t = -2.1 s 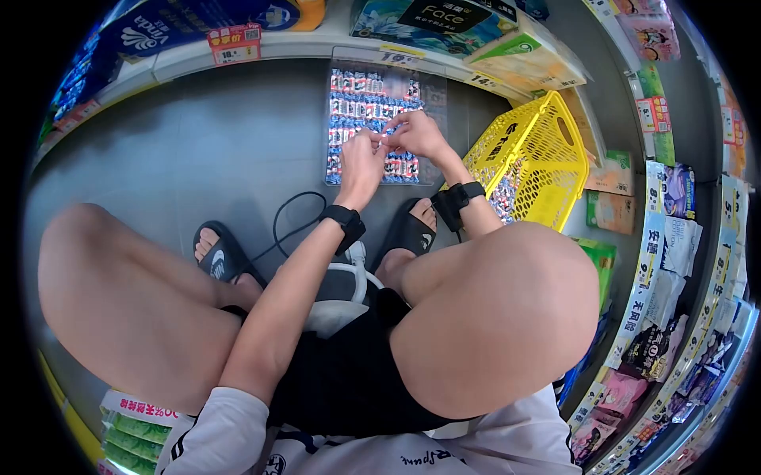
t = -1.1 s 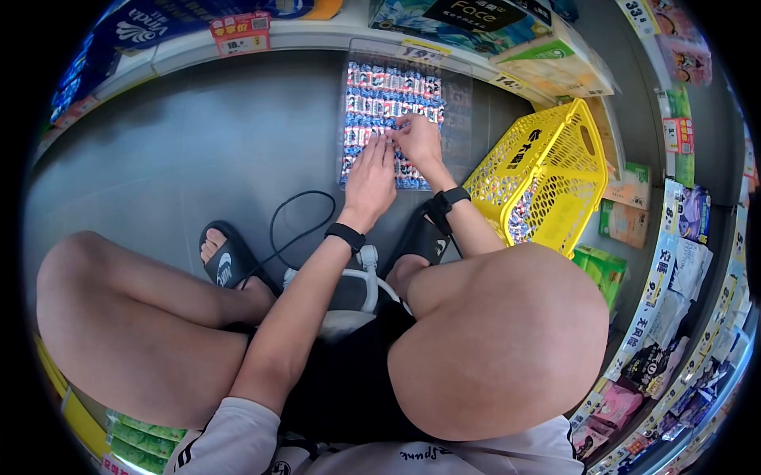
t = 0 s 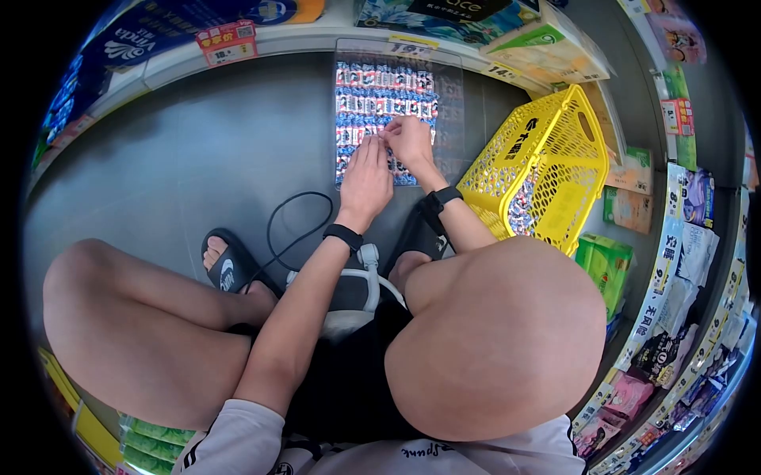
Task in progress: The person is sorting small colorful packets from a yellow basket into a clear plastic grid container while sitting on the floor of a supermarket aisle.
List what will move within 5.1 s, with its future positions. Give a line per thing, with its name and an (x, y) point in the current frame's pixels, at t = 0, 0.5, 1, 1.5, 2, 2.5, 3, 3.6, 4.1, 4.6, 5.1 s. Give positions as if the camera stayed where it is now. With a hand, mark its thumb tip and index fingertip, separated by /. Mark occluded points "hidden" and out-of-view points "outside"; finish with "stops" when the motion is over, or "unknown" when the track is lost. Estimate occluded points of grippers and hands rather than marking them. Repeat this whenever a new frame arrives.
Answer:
blue and white wrapped candy: hidden hidden hidden hidden hidden hidden hidden hidden (524, 193) (530, 194) (545, 193)
left hand: (385, 165)/(380, 136) (385, 166)/(381, 137) (443, 157)/(449, 136) (532, 204)/(544, 208) (524, 213)/(523, 212) (507, 201)/(504, 197) (509, 203)/(505, 197) (514, 199)/(510, 196) (506, 195)/(505, 188) (513, 195)/(513, 188) (535, 199)/(535, 192)
right hand: (385, 129)/(389, 128) (389, 128)/(393, 128) (457, 127)/(454, 123) (543, 187)/(540, 183) (530, 194)/(524, 184) (513, 193)/(504, 174) (507, 195)/(508, 184) (513, 190)/(510, 189) (524, 206)/(520, 201) (529, 204)/(521, 195) (536, 193)/(533, 193)

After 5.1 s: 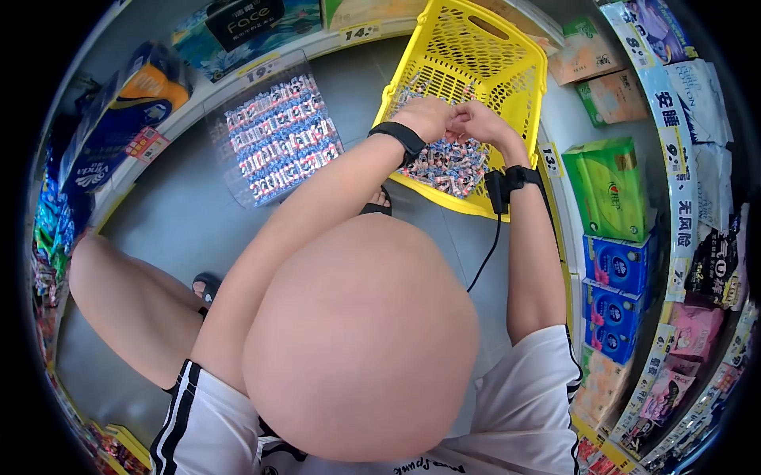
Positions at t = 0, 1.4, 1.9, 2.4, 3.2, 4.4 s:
blue and white wrapped candy: (453, 116) (271, 120) (265, 142) (277, 143) (278, 145) hidden
left hand: (436, 127)/(437, 121) (269, 127)/(260, 128) (258, 158)/(256, 152) (283, 164)/(267, 147) (287, 166)/(269, 147) (298, 146)/(297, 139)
right hand: (444, 121)/(444, 124) (276, 113)/(278, 107) (267, 136)/(267, 131) (282, 139)/(284, 132) (278, 140)/(282, 130) (285, 110)/(282, 105)

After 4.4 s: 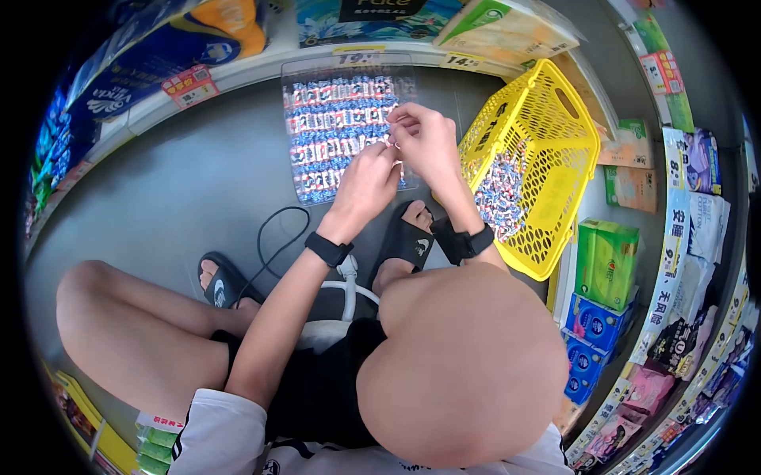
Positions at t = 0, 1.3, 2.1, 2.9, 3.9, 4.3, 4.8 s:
blue and white wrapped candy: hidden hidden (502, 176) (500, 175) hidden hidden (438, 126)
left hand: (394, 164)/(394, 155) (507, 197)/(505, 194) (487, 190)/(497, 189) (482, 194)/(488, 188) (512, 197)/(514, 196) (515, 182)/(522, 181) (427, 149)/(442, 129)
right hand: (399, 124)/(394, 116) (515, 186)/(508, 175) (507, 183)/(494, 172) (497, 179)/(492, 170) (507, 186)/(503, 187) (522, 166)/(513, 160) (446, 117)/(441, 111)

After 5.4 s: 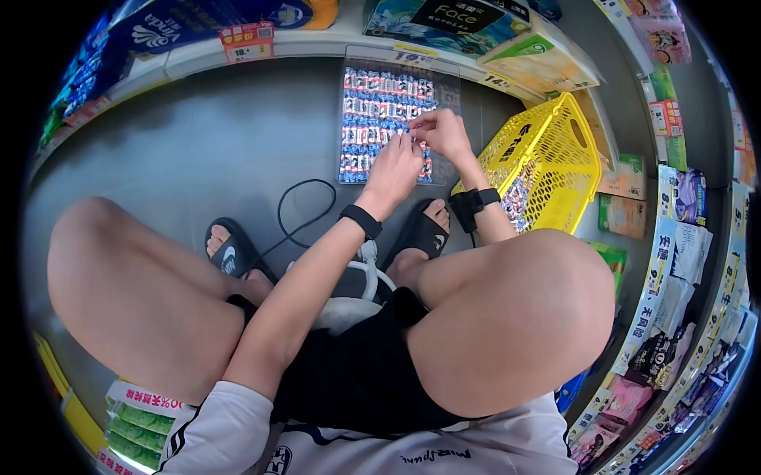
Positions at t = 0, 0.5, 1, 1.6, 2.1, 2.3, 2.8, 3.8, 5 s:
blue and white wrapped candy: (415, 137) (403, 139) (400, 139) (398, 138) (399, 136) (399, 136) (399, 137) hidden hidden
left hand: (405, 158)/(411, 144) (400, 166)/(403, 146) (406, 162)/(396, 139) (406, 163)/(396, 135) (404, 163)/(395, 135) (405, 163)/(396, 135) (405, 163)/(397, 139) (482, 176)/(504, 172) (510, 223)/(508, 222)
right hand: (415, 131)/(412, 120) (402, 131)/(408, 125) (404, 134)/(408, 129) (407, 134)/(403, 128) (406, 133)/(403, 127) (408, 134)/(404, 128) (411, 134)/(406, 128) (516, 149)/(511, 142) (510, 202)/(497, 196)

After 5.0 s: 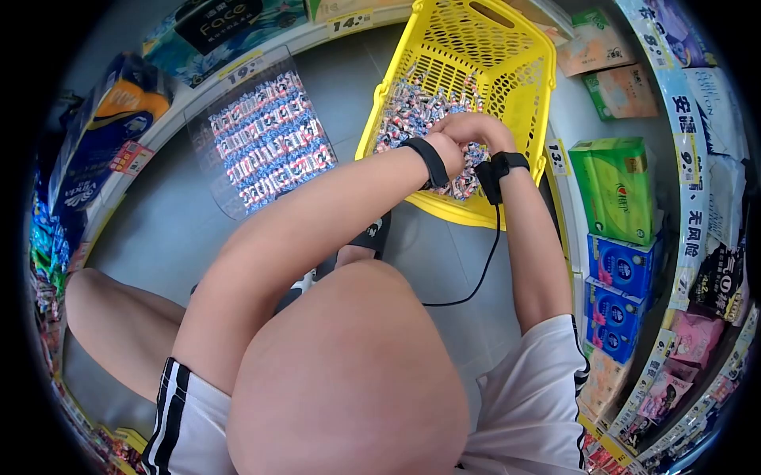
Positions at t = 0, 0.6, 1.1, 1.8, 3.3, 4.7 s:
blue and white wrapped candy: hidden hidden hidden (451, 107) (260, 122) (276, 145)
left hand: (439, 168)/(441, 167) (440, 168)/(436, 167) (425, 164)/(429, 162) (420, 142)/(434, 137) (248, 142)/(250, 141) (289, 166)/(268, 149)
right hand: (440, 141)/(423, 141) (428, 143)/(432, 148) (437, 142)/(428, 140) (439, 112)/(432, 109) (266, 118)/(272, 109) (279, 138)/(287, 130)

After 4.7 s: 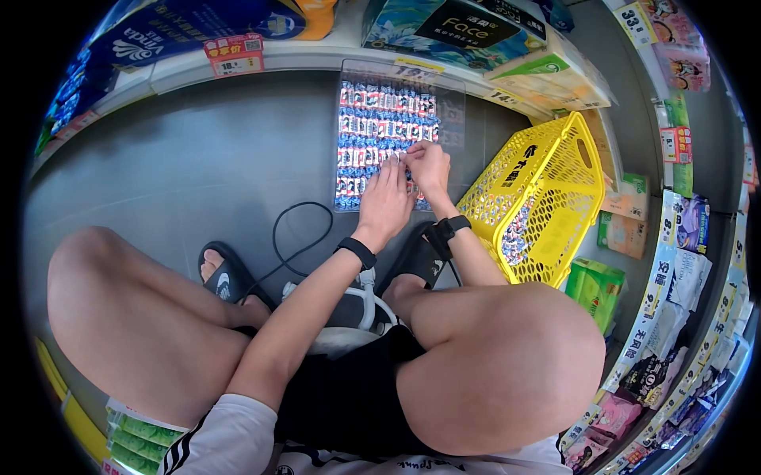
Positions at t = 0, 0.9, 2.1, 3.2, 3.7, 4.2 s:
left hand: (414, 189)/(399, 160) (412, 190)/(399, 159) (411, 191)/(400, 158) (444, 179)/(459, 170) (529, 238)/(538, 239) (521, 249)/(526, 249)
right hand: (403, 152)/(411, 150) (403, 154)/(410, 150) (404, 154)/(409, 152) (467, 151)/(462, 141) (546, 212)/(545, 203) (525, 233)/(522, 220)

